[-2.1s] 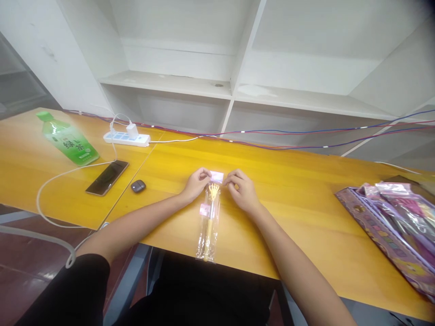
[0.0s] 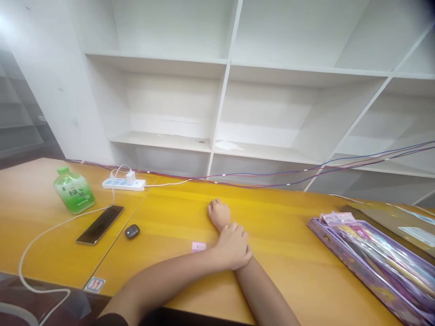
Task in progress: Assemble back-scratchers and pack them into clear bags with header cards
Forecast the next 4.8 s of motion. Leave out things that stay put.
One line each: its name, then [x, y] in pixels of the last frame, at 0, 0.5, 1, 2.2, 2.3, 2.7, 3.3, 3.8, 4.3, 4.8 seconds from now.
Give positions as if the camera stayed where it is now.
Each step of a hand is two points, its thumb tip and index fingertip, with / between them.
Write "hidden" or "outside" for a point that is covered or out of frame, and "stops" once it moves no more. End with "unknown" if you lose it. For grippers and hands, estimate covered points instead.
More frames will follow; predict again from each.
left hand: [250, 244]/[244, 238] [272, 278]/[262, 266] [262, 262]/[254, 256] [285, 305]/[274, 284] outside/[287, 307] [250, 244]/[242, 238] [246, 239]/[239, 233] [266, 268]/[254, 254] [262, 267]/[253, 258] [255, 255]/[247, 249]

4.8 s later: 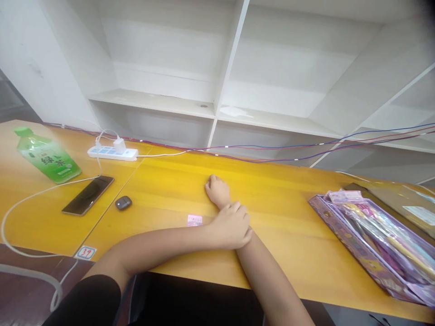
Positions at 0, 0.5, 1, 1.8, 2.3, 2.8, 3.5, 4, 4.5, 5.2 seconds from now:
left hand: [252, 230]/[243, 223] [249, 220]/[238, 213] [257, 233]/[245, 221] [254, 226]/[241, 216] [252, 229]/[243, 219] [270, 255]/[259, 244] [262, 244]/[249, 232] [245, 226]/[239, 214] unknown

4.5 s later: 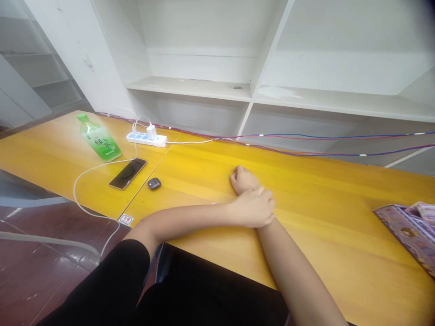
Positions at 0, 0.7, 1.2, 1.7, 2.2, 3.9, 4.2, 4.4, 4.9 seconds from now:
bunch of bagged multicolored back-scratchers: [425, 216] [425, 216] [425, 216] [425, 216] [425, 216] outside outside outside [271, 182]
right hand: [235, 174]/[235, 172] [235, 174]/[235, 172] [235, 174]/[235, 171] [235, 173]/[235, 171] [237, 172]/[236, 170] outside outside outside [292, 202]/[298, 184]

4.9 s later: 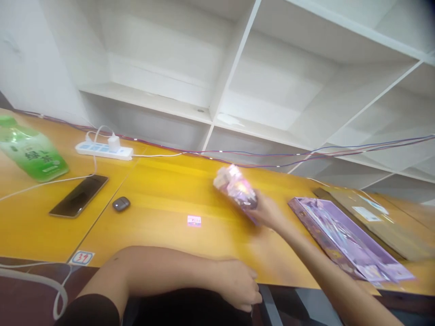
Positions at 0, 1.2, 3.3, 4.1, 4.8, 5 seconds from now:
bunch of bagged multicolored back-scratchers: [239, 193] [222, 208] [243, 207] [280, 211] stops
blue back-scratcher in clear bag: hidden [232, 215] [253, 193] [242, 202] [257, 199] [264, 197]
right hand: [248, 206]/[250, 191] [238, 198]/[248, 188] [254, 200]/[255, 202] [233, 184]/[233, 195] [208, 211]/[209, 194] [224, 210]/[220, 189]

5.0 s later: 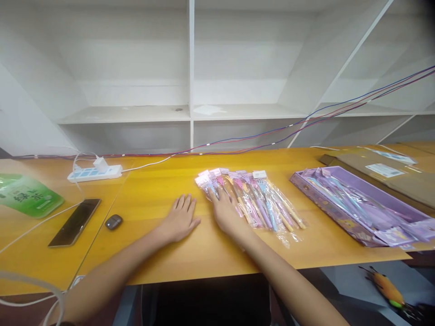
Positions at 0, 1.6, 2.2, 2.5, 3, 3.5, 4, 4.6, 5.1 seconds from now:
bunch of bagged multicolored back-scratchers: [249, 199] [258, 201] stops
bunch of bagged pastel back-scratchers: [341, 198] [341, 198] [331, 186] [428, 133] [325, 163] [249, 186] [248, 192] stops
purple back-scratcher: [217, 198] [217, 198] [217, 198] [217, 198] [217, 198] [217, 198] [217, 198] [205, 198] [211, 188]
clear bag with pink header card: [204, 187] [204, 187] [204, 187] [204, 187] [204, 187] [204, 187] [204, 187] [209, 187] [216, 184]
right hand: [217, 206]/[209, 186] [333, 187]/[350, 183] [331, 191]/[348, 194] [371, 152]/[424, 153] unknown

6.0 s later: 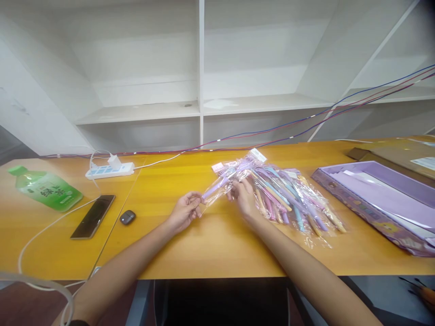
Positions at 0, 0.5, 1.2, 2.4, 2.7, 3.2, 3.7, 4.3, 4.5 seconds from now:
purple back-scratcher: [224, 181] [223, 187] [223, 190] [228, 200] [226, 198] [220, 208] [218, 218] [210, 208] [211, 209]
clear bag with pink header card: [230, 177] [228, 181] [231, 186] [241, 190] [243, 189] [273, 178] [266, 173] [233, 214] [221, 216]
left hand: [202, 199]/[200, 197] [207, 207]/[207, 205] [205, 205]/[202, 194] [211, 217]/[210, 220] [206, 213]/[201, 219] [206, 227]/[200, 231] [215, 243]/[204, 245] [217, 236]/[217, 232] [207, 212]/[208, 215]
right hand: [232, 181]/[237, 187] [229, 180]/[229, 183] [256, 163]/[244, 165] [269, 161]/[253, 163] [271, 163]/[254, 165] [306, 168]/[292, 164] [278, 157]/[271, 168] [222, 179]/[227, 188] [219, 183]/[223, 192]

